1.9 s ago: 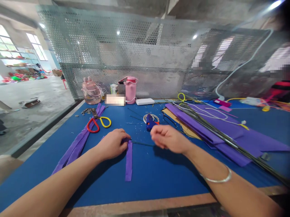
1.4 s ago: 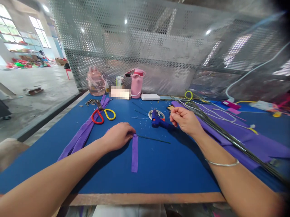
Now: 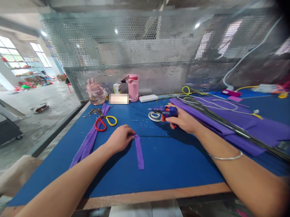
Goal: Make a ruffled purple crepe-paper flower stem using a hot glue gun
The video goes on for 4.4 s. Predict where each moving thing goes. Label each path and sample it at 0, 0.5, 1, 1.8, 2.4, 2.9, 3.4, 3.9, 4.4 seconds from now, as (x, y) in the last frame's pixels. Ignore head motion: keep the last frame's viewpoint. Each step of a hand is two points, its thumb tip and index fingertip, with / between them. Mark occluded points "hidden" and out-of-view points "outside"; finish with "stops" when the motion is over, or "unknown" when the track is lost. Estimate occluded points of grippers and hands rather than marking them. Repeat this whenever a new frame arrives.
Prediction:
wire stem wrapped in purple crepe strip: (137, 137) (137, 137) (136, 137) (137, 137) (139, 127) (143, 119) (143, 126) stops
blue hot glue gun: (168, 112) (155, 128) (154, 128) (161, 117) (158, 116) stops
left hand: (134, 136)/(136, 135) (134, 136)/(136, 135) (134, 136)/(136, 136) (134, 135)/(137, 136) (133, 124)/(139, 124) (141, 112)/(138, 117) (142, 122)/(140, 124) (145, 126)/(143, 124) (148, 123)/(141, 122)
right hand: (165, 118)/(161, 110) (155, 133)/(160, 134) (155, 132)/(154, 134) (162, 123)/(156, 116) (152, 129)/(147, 129) (153, 125)/(151, 132) (149, 132)/(148, 135) (150, 124)/(151, 129) (153, 129)/(153, 133)

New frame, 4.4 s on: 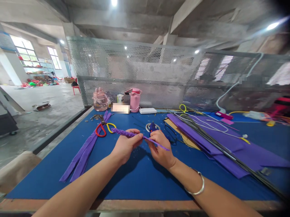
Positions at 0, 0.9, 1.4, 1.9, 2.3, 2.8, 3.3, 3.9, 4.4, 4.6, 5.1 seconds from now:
wire stem wrapped in purple crepe strip: (141, 137) (140, 145) (137, 147) (134, 152) (130, 151) (134, 150) stops
blue hot glue gun: (153, 127) (153, 127) (153, 127) (153, 127) (153, 127) (160, 128) (154, 142) (153, 144) (152, 143) (151, 145) (158, 127)
left hand: (144, 134)/(138, 132) (145, 149)/(143, 155) (137, 146)/(138, 153) (135, 150)/(134, 159) (129, 146)/(130, 139) (127, 147)/(133, 150) (129, 148)/(131, 152) (129, 148)/(131, 153) (129, 149)/(131, 153) (129, 149)/(131, 153) (127, 147)/(133, 147)
right hand: (148, 140)/(148, 144) (150, 144)/(147, 147) (144, 153)/(148, 160) (137, 168)/(145, 179) (156, 129)/(157, 135) (162, 134)/(158, 123) (157, 144)/(158, 151) (156, 148)/(152, 149) (155, 147)/(153, 151) (153, 148)/(152, 153) (161, 133)/(157, 126)

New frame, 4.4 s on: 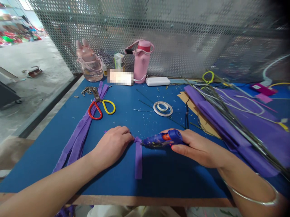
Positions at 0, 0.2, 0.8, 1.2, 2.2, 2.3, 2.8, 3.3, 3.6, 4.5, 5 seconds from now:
wire stem wrapped in purple crepe strip: (138, 141) (138, 141) (137, 140) (137, 134) (135, 135) (137, 138) (140, 138) (137, 140) (141, 143) (139, 144) (132, 137)
blue hot glue gun: (164, 139) (162, 142) (174, 111) (169, 113) stops
left hand: (131, 139)/(133, 142) (131, 139)/(133, 141) (128, 137)/(136, 136) (120, 130)/(133, 129) (133, 128)/(130, 128) (134, 129)/(131, 129) (133, 133)/(133, 126) (134, 134)/(132, 133) (135, 145)/(136, 123) (137, 143)/(139, 148) (130, 137)/(136, 134)
right hand: (169, 146)/(163, 146) (166, 149)/(162, 148) (176, 119)/(171, 108) (156, 135)/(150, 126) (146, 147)/(142, 152) (151, 142)/(147, 149) (152, 137)/(151, 143) (152, 141)/(148, 146) (156, 147)/(154, 153) (139, 145)/(146, 158) (131, 169)/(145, 169)

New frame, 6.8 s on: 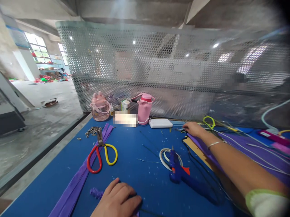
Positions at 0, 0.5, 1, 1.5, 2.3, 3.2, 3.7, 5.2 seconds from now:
wire stem wrapped in purple crepe strip: (135, 213) (138, 216) outside outside outside outside outside outside
blue hot glue gun: (179, 170) (179, 170) (179, 171) (188, 159) (203, 167) (209, 178) (179, 161) outside
long translucent glue stick: (178, 127) (183, 114) outside outside (252, 187) (253, 195) (236, 180) outside
left hand: (140, 213)/(141, 200) outside/(144, 203) outside/(156, 211) (203, 180)/(197, 170) (230, 205)/(211, 180) outside/(220, 202) (188, 171)/(184, 170) (130, 203)/(135, 205)
right hand: (181, 128)/(181, 126) (186, 110)/(183, 109) (192, 187)/(186, 175) (196, 190)/(178, 166) (251, 190)/(224, 175) (265, 200)/(237, 192) (245, 193)/(234, 170) outside

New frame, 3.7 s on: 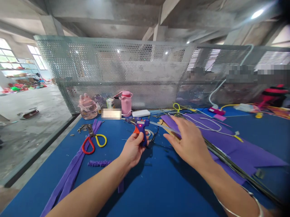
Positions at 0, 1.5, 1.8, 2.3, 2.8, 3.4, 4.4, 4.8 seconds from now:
wire stem wrapped in purple crepe strip: (106, 164) (116, 163) (116, 163) (116, 163) (117, 164) (117, 161) (120, 166) (122, 161)
blue hot glue gun: (142, 127) (136, 163) (135, 164) (135, 163) (135, 164) (149, 138) (142, 140) (142, 140)
long translucent glue stick: (165, 128) (170, 158) (169, 166) (169, 161) (171, 159) (176, 129) (168, 133) (168, 133)
left hand: (145, 131)/(146, 133) (117, 162)/(121, 164) (117, 163)/(121, 165) (117, 163)/(121, 165) (117, 163)/(120, 165) (116, 161)/(121, 159) (122, 171)/(128, 169) (126, 171)/(127, 180)
right hand: (168, 132)/(167, 124) (140, 168)/(139, 166) (139, 170)/(137, 166) (141, 170)/(138, 165) (142, 172)/(140, 167) (151, 140)/(156, 144) (135, 170)/(132, 173) (138, 169)/(134, 172)

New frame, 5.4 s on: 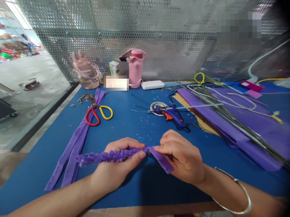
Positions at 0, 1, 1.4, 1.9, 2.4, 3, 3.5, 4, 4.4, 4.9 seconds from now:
wire stem wrapped in purple crepe strip: (146, 150) (145, 155) (148, 158) (135, 154) (138, 151) (134, 145) (134, 145) (134, 145) (134, 144) (136, 142)
blue hot glue gun: (171, 113) (171, 113) (171, 113) (171, 113) (164, 113) (155, 140) (153, 143) (157, 148) (160, 153) (162, 106)
long translucent glue stick: (199, 107) (199, 107) (199, 107) (199, 107) (192, 102) (218, 103) (221, 117) (227, 130) (229, 114) (201, 97)
left hand: (144, 153)/(143, 151) (144, 153)/(138, 164) (147, 160)/(144, 167) (132, 156)/(132, 156) (136, 149)/(137, 145) (131, 142)/(131, 143) (131, 142)/(130, 143) (131, 142)/(131, 143) (131, 142)/(131, 144) (124, 139)/(134, 141)
right hand: (158, 149)/(156, 154) (146, 153)/(144, 156) (148, 157)/(150, 161) (171, 118)/(170, 113) (169, 116)/(169, 118) (163, 143)/(157, 138) (163, 145)/(159, 142) (165, 151)/(161, 146) (166, 152)/(166, 153) (162, 109)/(167, 115)

